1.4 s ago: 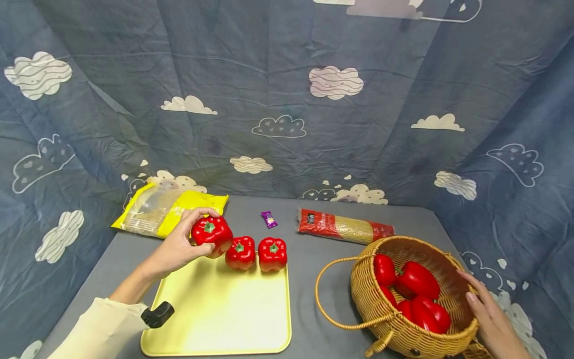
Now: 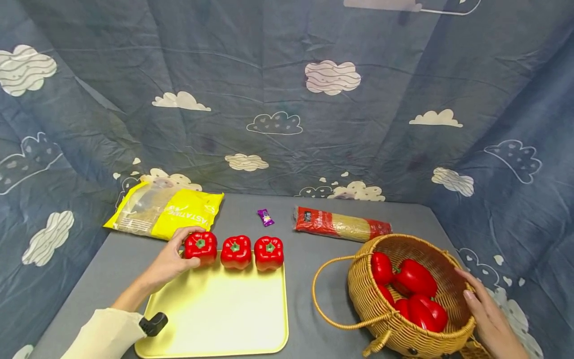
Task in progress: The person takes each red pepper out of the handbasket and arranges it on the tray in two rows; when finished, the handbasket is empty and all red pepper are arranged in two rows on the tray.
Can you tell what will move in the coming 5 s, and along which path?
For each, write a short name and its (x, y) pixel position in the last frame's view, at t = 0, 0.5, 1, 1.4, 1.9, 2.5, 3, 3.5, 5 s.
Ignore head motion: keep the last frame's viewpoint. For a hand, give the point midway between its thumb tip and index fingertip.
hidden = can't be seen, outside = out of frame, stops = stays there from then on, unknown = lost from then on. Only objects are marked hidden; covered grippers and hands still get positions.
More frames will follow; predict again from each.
left hand: (213, 245) (217, 248) (220, 247) (220, 247) (219, 243) (227, 223) (263, 212) (302, 212) (423, 281)

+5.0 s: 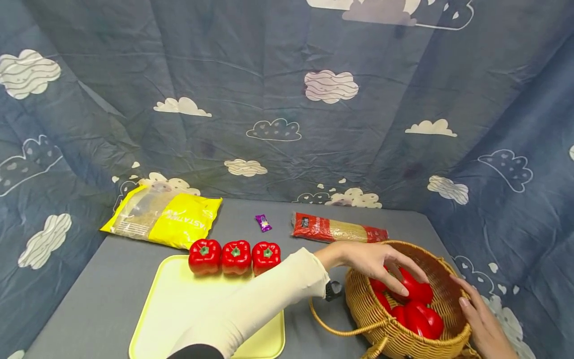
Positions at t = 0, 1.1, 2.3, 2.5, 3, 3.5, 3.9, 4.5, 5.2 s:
red bell pepper: (424, 320) (424, 320) (424, 320) (424, 320) (423, 319) (424, 320) (424, 318) (419, 311) (417, 294)
left hand: (420, 286) (430, 309) (425, 313) (425, 313) (425, 312) (429, 319) (431, 320) (431, 311) (424, 282)

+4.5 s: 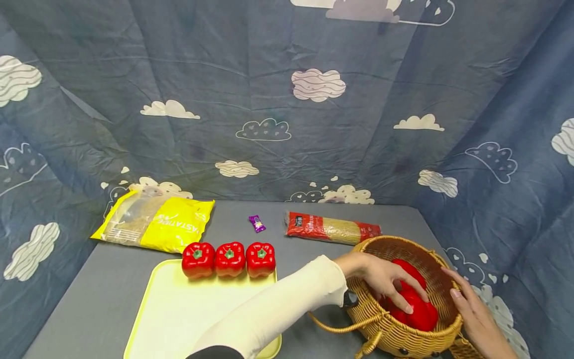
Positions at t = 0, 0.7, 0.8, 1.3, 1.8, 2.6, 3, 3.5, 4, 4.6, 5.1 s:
red bell pepper: (413, 304) (410, 287) (408, 283) (402, 265) (380, 252) (333, 248) (311, 247) (279, 237) (247, 236) (221, 237) (196, 241)
left hand: (424, 304) (415, 275) (414, 271) (402, 250) (378, 239) (336, 236) (318, 239) (283, 231) (254, 224) (230, 223) (211, 229)

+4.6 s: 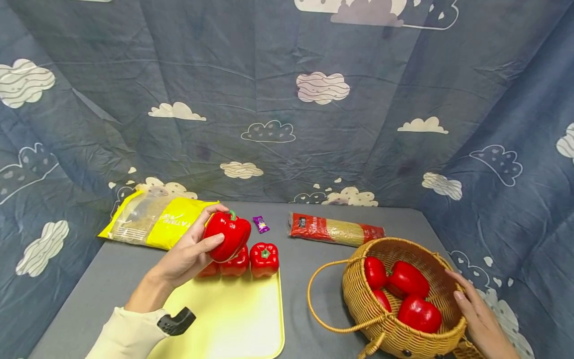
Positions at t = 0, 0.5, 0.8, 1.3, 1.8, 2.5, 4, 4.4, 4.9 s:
red bell pepper: (226, 236) (202, 239) (188, 239) (170, 247) (164, 254) (165, 257) (173, 259) stops
left hand: (235, 223) (216, 228) (202, 231) (192, 238) (184, 247) (186, 253) (193, 259) stops

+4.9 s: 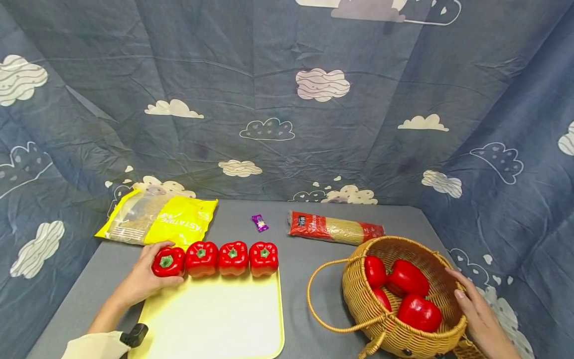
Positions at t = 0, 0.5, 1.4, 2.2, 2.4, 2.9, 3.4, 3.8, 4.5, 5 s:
left hand: (190, 259) (189, 258) (187, 252) (233, 232) (248, 232) (297, 237) (360, 256) (396, 274) (433, 305) (441, 308)

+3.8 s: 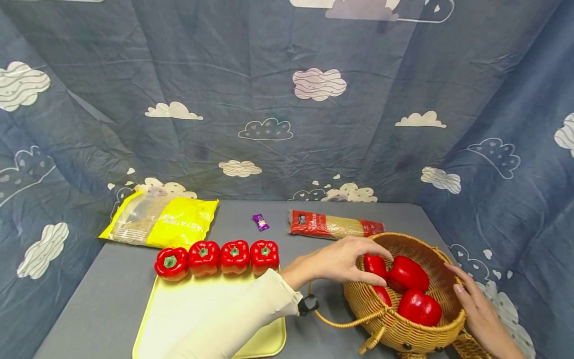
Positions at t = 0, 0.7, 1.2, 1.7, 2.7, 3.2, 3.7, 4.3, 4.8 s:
red bell pepper: (420, 308) (420, 308) (421, 308) (425, 311) (424, 312) (427, 310) (429, 302) (429, 289) (428, 280)
left hand: (395, 269) (432, 300) (440, 302) (435, 302) (426, 311) (433, 305) (438, 296) (440, 285) (440, 276)

